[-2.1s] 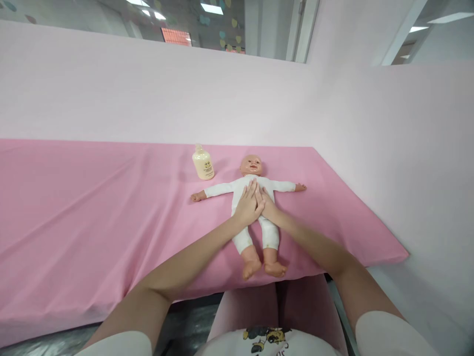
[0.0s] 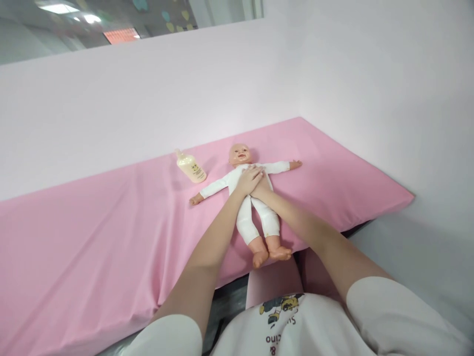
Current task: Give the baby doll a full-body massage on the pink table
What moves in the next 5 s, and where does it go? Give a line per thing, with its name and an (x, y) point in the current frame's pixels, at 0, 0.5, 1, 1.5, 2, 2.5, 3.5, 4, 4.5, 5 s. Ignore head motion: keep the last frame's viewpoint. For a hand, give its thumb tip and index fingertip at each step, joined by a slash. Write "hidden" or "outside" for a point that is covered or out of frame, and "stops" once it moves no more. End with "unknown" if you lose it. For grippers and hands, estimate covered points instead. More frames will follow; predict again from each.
left hand: (260, 174)/(263, 168) (246, 169)/(244, 162) (230, 177)/(227, 174) (224, 183)/(216, 178) (225, 184)/(217, 179) (225, 184)/(216, 179) (276, 190)/(274, 181) (273, 191)/(277, 187) (228, 176)/(224, 172) (215, 179)/(215, 178)
right hand: (239, 182)/(239, 174) (246, 179)/(244, 168) (258, 169)/(259, 164) (267, 167)/(270, 161) (229, 220)/(221, 215) (236, 188)/(231, 184) (266, 166)/(267, 159) (265, 166)/(265, 160) stops

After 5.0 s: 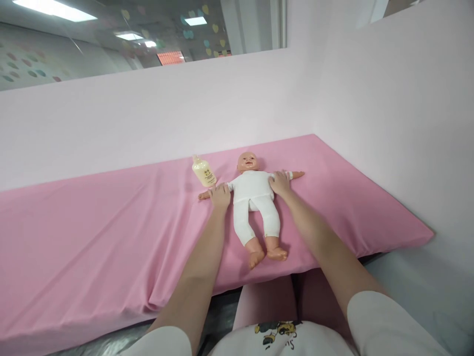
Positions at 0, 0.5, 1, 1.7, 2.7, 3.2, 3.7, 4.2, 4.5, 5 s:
left hand: (224, 187)/(224, 185) (229, 186)/(231, 186) (246, 187)/(247, 179) (253, 187)/(258, 179) (248, 186)/(249, 178) (253, 188)/(255, 180) (250, 187)/(252, 179) (252, 187)/(252, 179) (252, 185)/(254, 178) (249, 184)/(248, 178)
right hand: (270, 178)/(272, 175) (232, 245)/(221, 237) (256, 191)/(250, 185) (257, 192)/(260, 180) (251, 197)/(250, 186) (263, 184)/(264, 175) (253, 198)/(253, 185) (259, 186)/(257, 178) (258, 191)/(261, 180) (259, 192)/(259, 180)

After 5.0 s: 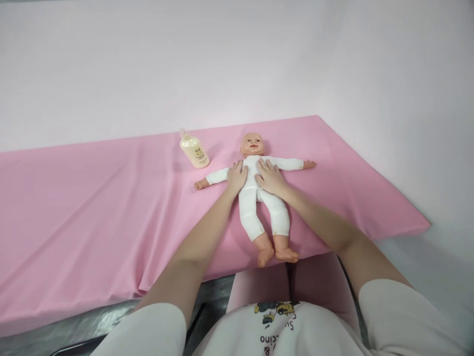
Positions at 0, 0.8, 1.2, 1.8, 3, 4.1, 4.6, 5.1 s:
left hand: (245, 167)/(244, 161) (244, 168)/(243, 162) (247, 168)/(245, 162) (270, 187)/(276, 187) (260, 173)/(268, 170) (260, 178)/(257, 186) (253, 168)/(254, 177) (252, 167)/(262, 170)
right hand: (256, 176)/(256, 163) (254, 172)/(255, 160) (255, 178)/(263, 166) (264, 169)/(260, 161) (256, 181)/(251, 176) (253, 177)/(244, 171) (256, 177)/(260, 169) (255, 182)/(252, 185)

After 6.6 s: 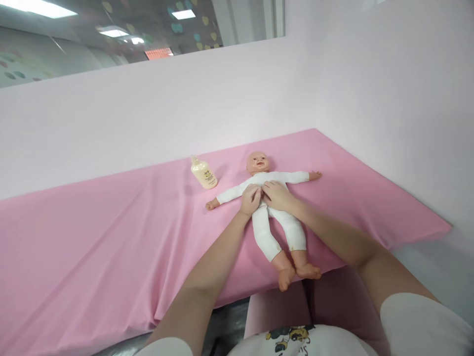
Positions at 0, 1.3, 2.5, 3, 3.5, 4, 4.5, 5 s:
baby doll in white bodysuit: (267, 196) (267, 193) (266, 193) (268, 191) (270, 192) (260, 190) (262, 190) (269, 188)
left hand: (261, 189)/(258, 197) (252, 186)/(250, 178) (241, 189)/(240, 186) (250, 186)/(249, 181) (309, 221)/(304, 200) (247, 180)/(251, 177) (253, 184)/(250, 179) (273, 192)/(265, 183)
right hand: (263, 195)/(262, 193) (277, 177)/(276, 172) (248, 246)/(244, 245) (273, 182)/(270, 173) (279, 179)/(275, 171) (254, 217)/(251, 220) (260, 194)/(256, 200) (281, 180)/(279, 174)

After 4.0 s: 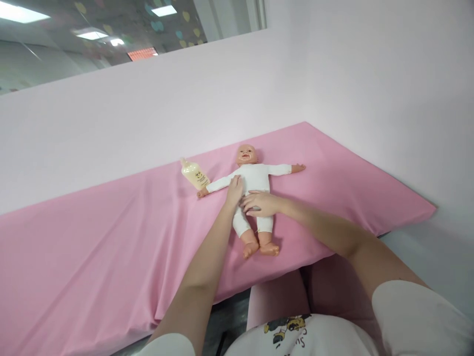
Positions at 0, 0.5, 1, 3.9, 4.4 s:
baby doll in white bodysuit: (252, 187) (254, 187) (261, 185) stops
left hand: (239, 178)/(243, 175) (245, 182)/(242, 177) (265, 188)/(257, 179) (239, 177)/(233, 169) (213, 175)/(203, 175)
right hand: (247, 214)/(244, 217) (252, 190)/(248, 197) (273, 176)/(271, 170) (274, 164)/(275, 149) unknown

